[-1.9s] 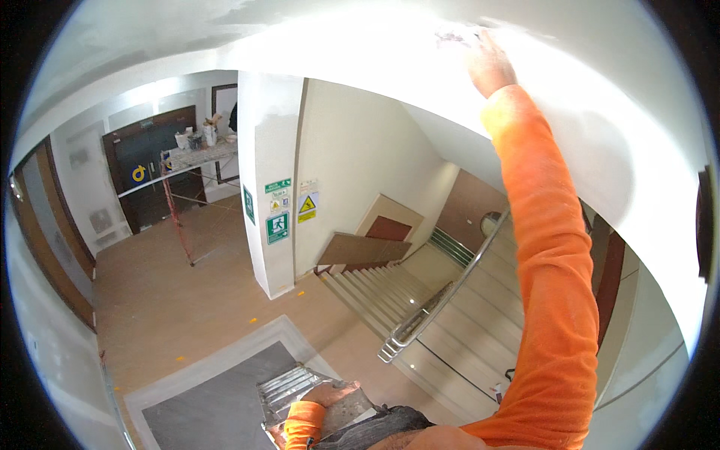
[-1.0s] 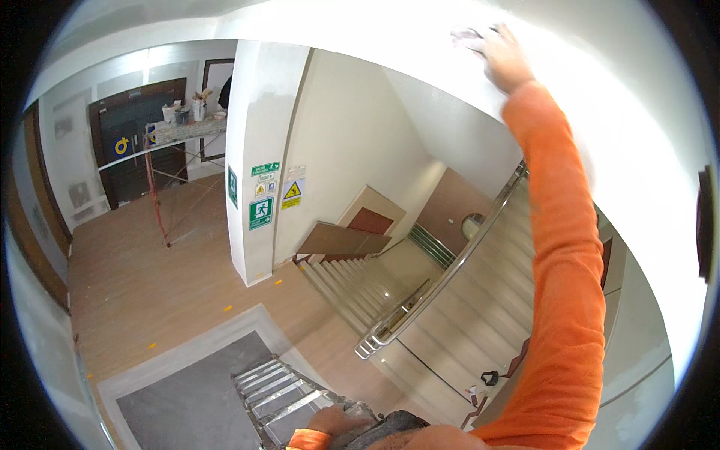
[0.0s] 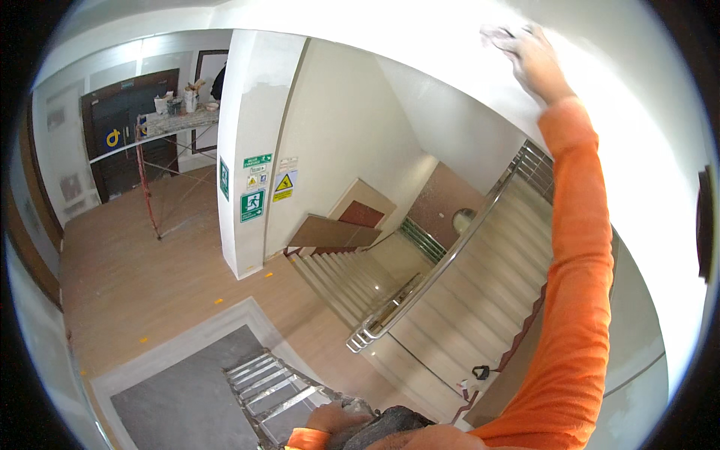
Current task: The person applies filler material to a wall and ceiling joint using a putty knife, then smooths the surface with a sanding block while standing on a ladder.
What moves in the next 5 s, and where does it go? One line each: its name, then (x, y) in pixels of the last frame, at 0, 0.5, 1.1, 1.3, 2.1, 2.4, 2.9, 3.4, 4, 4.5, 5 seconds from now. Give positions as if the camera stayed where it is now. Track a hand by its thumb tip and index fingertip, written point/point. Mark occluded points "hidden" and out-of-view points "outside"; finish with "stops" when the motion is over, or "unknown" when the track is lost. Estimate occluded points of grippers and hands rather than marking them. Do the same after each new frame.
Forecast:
sanding block: (504, 39) (503, 43) (545, 49) (598, 88) (548, 69) (494, 37) (524, 36) (577, 82) (468, 14) (648, 147) (550, 74)
left hand: (368, 419)/(343, 413) (369, 418)/(343, 411) (368, 415)/(337, 408) (368, 414)/(338, 406) (366, 414)/(336, 407) (365, 414)/(336, 407) (363, 418)/(335, 414) (364, 415)/(334, 411) (365, 415)/(339, 406) (359, 411)/(329, 400) (360, 409)/(332, 403)
right hand: (508, 50)/(492, 40) (504, 53)/(486, 42) (545, 65)/(530, 47) (594, 103)/(586, 84) (545, 78)/(530, 61) (500, 48)/(480, 36) (530, 61)/(517, 43) (580, 99)/(570, 80) (474, 32)/(471, 29) (646, 163)/(643, 145) (565, 96)/(553, 78)

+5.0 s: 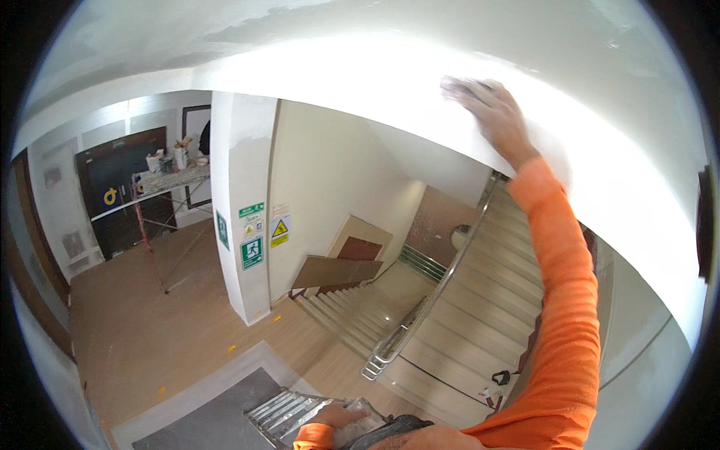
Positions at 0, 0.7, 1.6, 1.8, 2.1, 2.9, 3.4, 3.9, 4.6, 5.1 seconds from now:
sanding block: (465, 91) (470, 74) (647, 188) (593, 160) (411, 86) (625, 162) (562, 145) (399, 67) stops
left hand: (367, 413)/(343, 414) (367, 415)/(342, 412) (368, 414)/(343, 412) (370, 415)/(345, 410) (371, 417)/(348, 419) (371, 415)/(347, 414) (373, 416)/(346, 417) (371, 420)/(352, 419) stops
right hand: (482, 105)/(468, 94) (480, 89)/(473, 81) (644, 203)/(647, 189) (600, 176)/(600, 160) (422, 96)/(416, 91) (629, 179)/(625, 163) (575, 160)/(567, 145) (416, 80)/(396, 72) (406, 70)/(392, 65) (416, 69)/(399, 64)

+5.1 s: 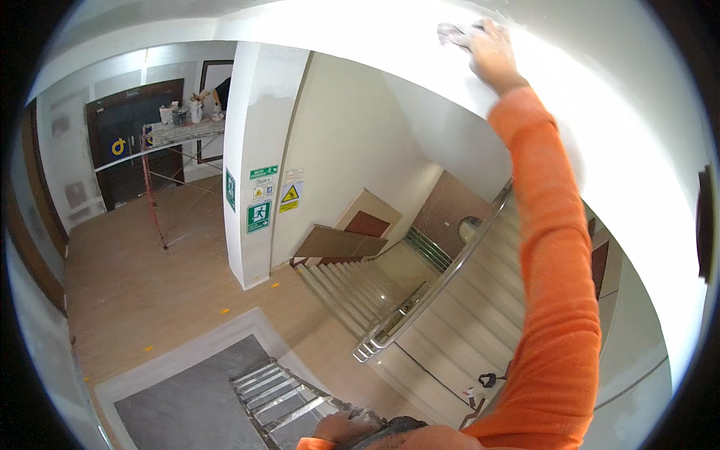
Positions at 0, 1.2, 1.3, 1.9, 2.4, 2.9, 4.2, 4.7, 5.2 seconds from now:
sanding block: (460, 36) (443, 30) (448, 37) (453, 39) (451, 35) (446, 38) (486, 60) (484, 61) (466, 55)
right hand: (480, 45)/(460, 36) (462, 42)/(446, 35) (466, 44)/(451, 38) (466, 49)/(449, 43) (466, 42)/(450, 37) (460, 47)/(444, 37) (499, 72)/(479, 63) (497, 72)/(474, 60) (480, 65)/(459, 58)

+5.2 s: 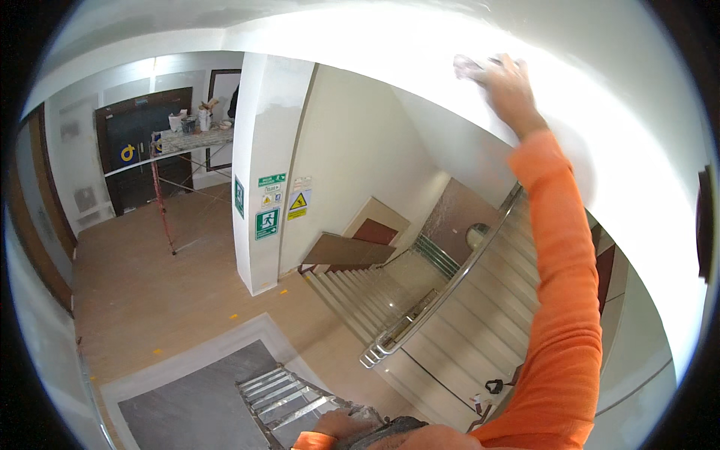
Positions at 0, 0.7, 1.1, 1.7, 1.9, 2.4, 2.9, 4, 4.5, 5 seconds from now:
sanding block: (477, 69) (490, 70) (487, 50) (464, 38) (527, 64) (685, 262) hidden (445, 305) (350, 404) (351, 388)
left hand: (374, 425)/(351, 418) (375, 425)/(350, 419) (374, 425)/(349, 417) (374, 427)/(349, 417) (372, 422)/(346, 412) (372, 416)/(347, 409) (372, 416)/(344, 409) (356, 413)/(328, 406) (334, 411)/(325, 418) (332, 412)/(323, 420)
right hand: (491, 79)/(471, 71) (496, 82)/(488, 80) (497, 67)/(485, 59) (469, 56)/(469, 54) (534, 87)/(523, 77) (680, 276)/(684, 264) outside (464, 310)/(444, 294) (353, 401)/(347, 395) (352, 389)/(348, 381)

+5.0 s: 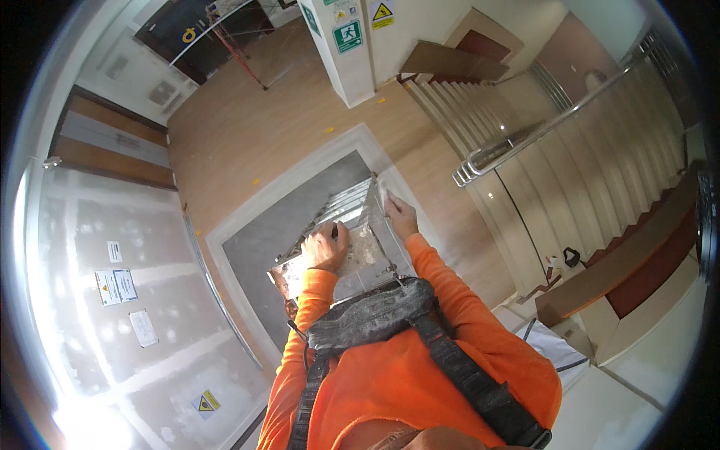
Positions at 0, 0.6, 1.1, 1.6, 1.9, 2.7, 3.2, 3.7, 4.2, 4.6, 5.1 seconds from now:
sanding block: (385, 199) (386, 207) (387, 219) (394, 210) (405, 175) (503, 73) hidden hidden hidden hidden hidden
left hand: (341, 225)/(335, 232) (342, 225)/(336, 232) (342, 224)/(335, 231) (347, 227)/(339, 232) (344, 220)/(338, 225) (353, 213)/(348, 218) (351, 217)/(344, 219) stops
right hand: (384, 201)/(385, 192) (386, 212)/(386, 202) (391, 216)/(386, 209) (389, 211)/(390, 209) (406, 183)/(404, 175) (502, 89)/(495, 64) unknown

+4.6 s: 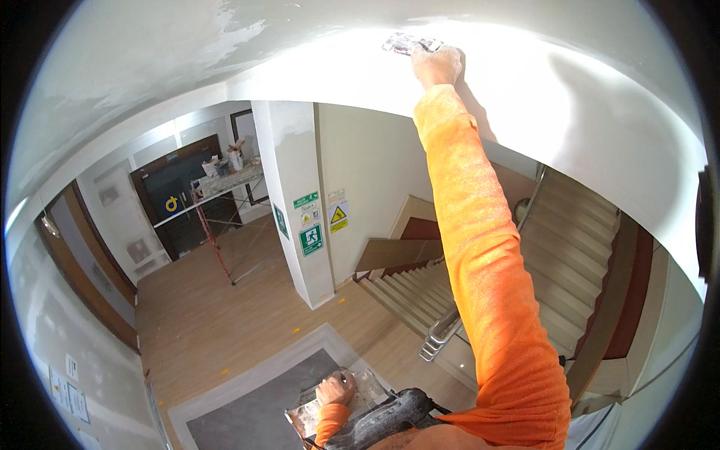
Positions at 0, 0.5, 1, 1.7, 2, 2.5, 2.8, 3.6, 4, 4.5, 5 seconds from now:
sanding block: (412, 45) (406, 37) (404, 35) (442, 59) (416, 51) (427, 41) (408, 39) (423, 39) (415, 39) (427, 38) (431, 38)
right hand: (413, 43)/(425, 48) (417, 34)/(422, 41) (416, 32)/(423, 38) (455, 56)/(452, 63) (421, 46)/(432, 47) (432, 41)/(439, 48) (415, 36)/(423, 43) (433, 36)/(440, 44) (428, 34)/(434, 44) (435, 35)/(444, 45) (445, 37)/(447, 44)

